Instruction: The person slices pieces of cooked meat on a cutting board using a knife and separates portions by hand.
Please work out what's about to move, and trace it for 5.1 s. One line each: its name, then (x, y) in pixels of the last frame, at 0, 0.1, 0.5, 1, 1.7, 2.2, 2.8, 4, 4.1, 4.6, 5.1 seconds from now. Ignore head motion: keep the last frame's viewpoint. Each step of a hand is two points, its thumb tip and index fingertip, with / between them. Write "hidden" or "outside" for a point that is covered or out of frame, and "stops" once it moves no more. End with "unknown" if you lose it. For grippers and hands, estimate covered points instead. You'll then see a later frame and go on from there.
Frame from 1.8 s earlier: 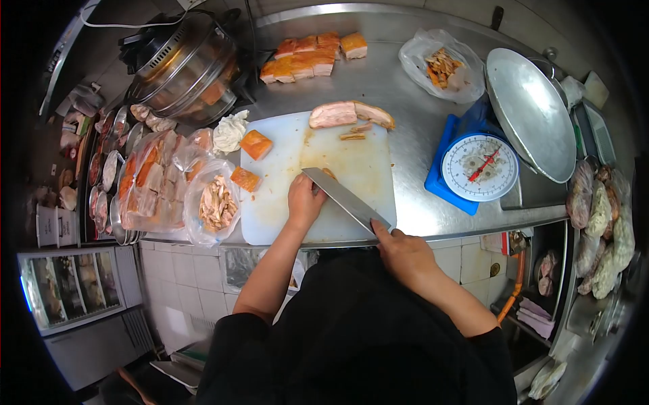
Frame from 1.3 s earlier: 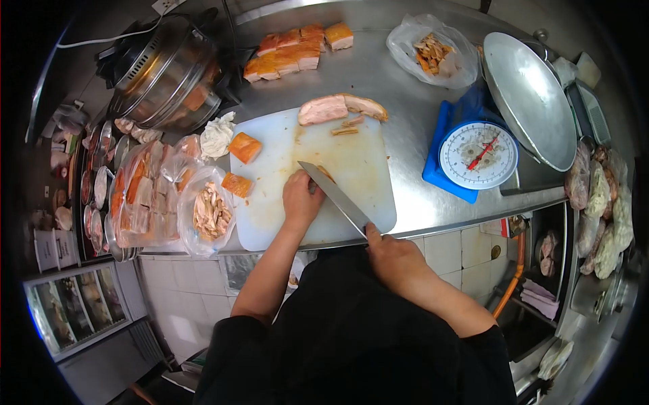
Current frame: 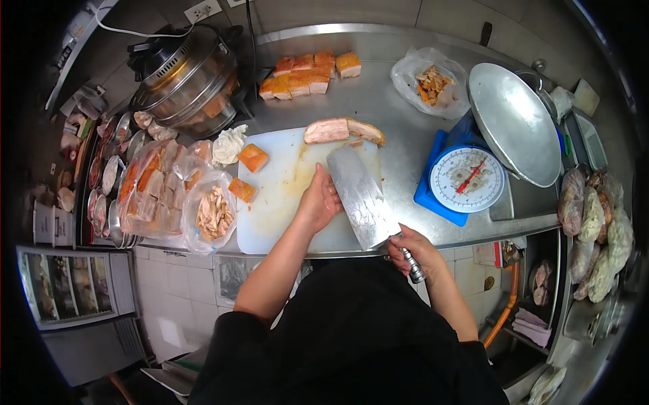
steel cleaver: (366, 202) (375, 198) (387, 209) (365, 210) (391, 215) (392, 211) (390, 204) (346, 210) (344, 209) (333, 200) (340, 178)
small browned pork chunk: (341, 190) (342, 190) (339, 189) (336, 193) hidden hidden (313, 211) (322, 200) (323, 201) (320, 199) (317, 196)
left hand: (329, 169)/(333, 172) (331, 167)/(340, 173) (332, 195)/(328, 190) (331, 196)/(329, 192) (354, 180)/(354, 176) (430, 70)/(417, 57) (305, 216)/(311, 202) (316, 199)/(317, 192) (316, 200)/(318, 192) (314, 199)/(315, 192) (310, 201)/(310, 194)
right hand: (392, 235)/(384, 231) (394, 235)/(388, 231) (401, 246)/(411, 245) (383, 241)/(391, 242) (402, 246)/(400, 246) (405, 244)/(402, 244) (407, 238)/(411, 240) (382, 248)/(384, 235) (382, 247)/(384, 233) (369, 232)/(370, 219) (367, 220)/(368, 212)

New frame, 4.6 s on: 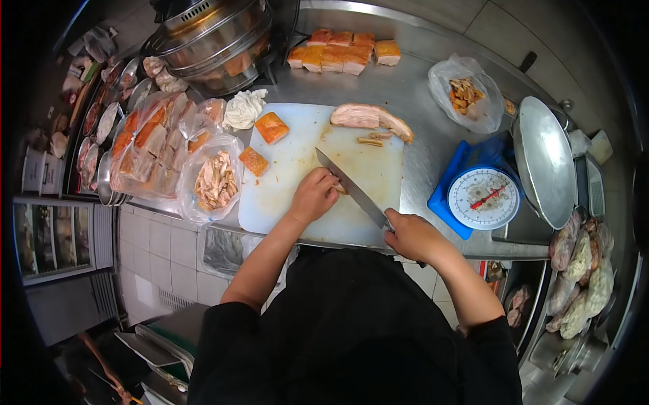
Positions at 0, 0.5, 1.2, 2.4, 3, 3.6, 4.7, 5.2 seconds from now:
steel cleaver: (357, 192) (367, 171) (397, 201) (382, 205) (370, 194) (373, 203) (364, 202) (382, 192)
small browned pork chunk: (339, 187) (337, 183) (357, 182) (356, 190) (357, 193) (356, 196) (356, 188) hidden
left hand: (333, 186)/(336, 180) (328, 187)/(329, 180) (354, 182)/(355, 173) (352, 184)/(352, 178) (350, 185)/(351, 180) (350, 188)/(349, 184) (335, 193)/(334, 191) (333, 162)/(350, 171)
right hand: (388, 233)/(391, 220) (388, 221)/(389, 212) (406, 246)/(410, 238) (409, 250)/(414, 240) (397, 236)/(398, 226) (402, 243)/(403, 230) (392, 241)/(394, 232) (392, 241)/(390, 236)

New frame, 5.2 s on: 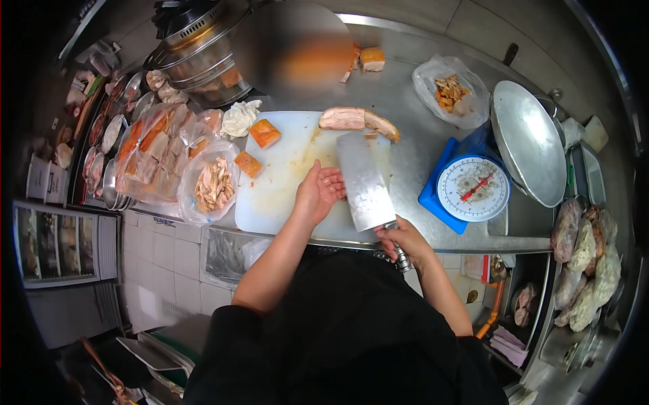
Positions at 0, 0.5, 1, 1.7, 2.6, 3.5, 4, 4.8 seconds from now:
steel cleaver: (367, 185) (356, 213) (253, 200) (385, 210) (388, 213) (336, 176) (327, 165) (324, 170)
thin pork slice: (357, 142) (357, 142) (357, 142) (357, 142) (334, 190) (337, 194) stops
left hand: (320, 160)/(337, 168) (344, 169)/(337, 156) (210, 157)/(209, 152) (349, 142)/(345, 130) (327, 194)/(331, 183) (330, 190)/(330, 188) (328, 189)/(327, 187) (326, 192)/(325, 191)
right hand: (379, 232)/(378, 228) (368, 246)/(367, 242) (287, 230)/(288, 225) (399, 253)/(399, 250) (405, 260)/(403, 251) (360, 210)/(364, 201) (351, 200)/(355, 191) (348, 208)/(352, 198)

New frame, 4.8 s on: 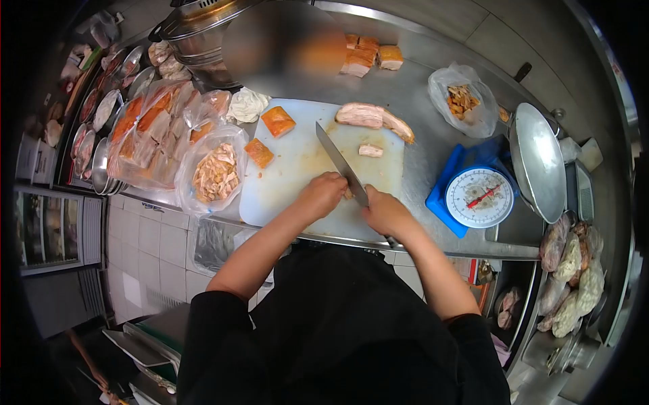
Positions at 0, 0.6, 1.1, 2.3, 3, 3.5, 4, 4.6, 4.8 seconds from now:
steel cleaver: (344, 167) (342, 168) (351, 153) (280, 173) (410, 218) (397, 203) (402, 203) (388, 187) (384, 177)
short pork slice with skin: (370, 151) (370, 151) (370, 151) (370, 151) (375, 153) (361, 171) (367, 170) stops
left hand: (341, 189)/(340, 188) (341, 190)/(340, 189) (340, 191)/(342, 188) (216, 157)/(216, 146) (370, 152)/(370, 147) (352, 175)/(355, 165) (362, 170)/(362, 161) stops
right hand: (366, 209)/(369, 198) (363, 209)/(366, 199) (365, 194)/(367, 189) (309, 218)/(307, 211) (418, 263)/(416, 257) (410, 246)/(409, 242) (422, 245)/(422, 240) (406, 225)/(402, 218) (400, 214)/(397, 207)

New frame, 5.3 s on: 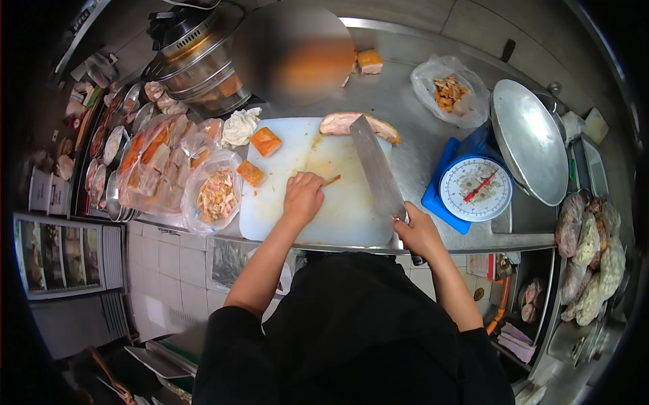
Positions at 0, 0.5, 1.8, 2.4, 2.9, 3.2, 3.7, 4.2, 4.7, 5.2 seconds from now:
steel cleaver: (379, 171) (384, 184) (379, 187) (390, 187) (370, 198) (299, 206) (357, 181) (392, 194) (393, 195) (398, 210)
short pork slice with skin: (330, 181) hidden (342, 175) (344, 170) (345, 166) (256, 180) hidden hidden hidden hidden
narrow strip of pork skin: hidden (322, 192) (322, 192) (322, 192) (322, 192) (322, 192) (322, 192) (350, 176) hidden hidden
left hand: (318, 187)/(323, 182) (338, 168)/(338, 160) (338, 180)/(339, 174) (351, 158)/(344, 149) (350, 170)/(346, 161) (266, 179)/(260, 172) (237, 174)/(232, 164) (345, 182)/(340, 175) (398, 115)/(399, 108) (380, 132)/(387, 129)
right hand: (394, 218)/(395, 213) (393, 234)/(393, 232) (397, 226)/(401, 220) (401, 231)/(403, 230) (381, 237)/(380, 235) (328, 235)/(330, 233) (374, 227)/(377, 224) (398, 233)/(399, 227) (401, 232)/(400, 227) (408, 249)/(407, 246)

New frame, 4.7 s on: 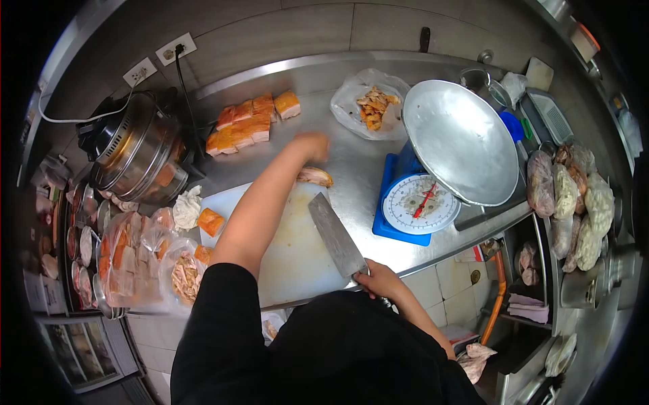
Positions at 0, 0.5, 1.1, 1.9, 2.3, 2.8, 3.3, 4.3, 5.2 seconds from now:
steel cleaver: (338, 239) (347, 253) (345, 253) (347, 260) (342, 259) (341, 265) (332, 259) (305, 242) (306, 245)
long curved pork belly piece: (316, 176) (316, 180) (288, 242) (290, 237) (290, 237) (289, 237) (289, 237) hidden (264, 244)
left hand: (323, 157)/(323, 147) (309, 181)/(315, 176) (280, 257)/(282, 246) (289, 247)/(283, 236) stops
right hand: (355, 272)/(355, 266) (366, 287)/(367, 282) (367, 285)/(372, 284) (381, 278)/(392, 271) (382, 274)/(388, 262) (371, 291)/(374, 286) (358, 287)/(366, 283) (331, 267)/(338, 262) (337, 277)/(343, 270)

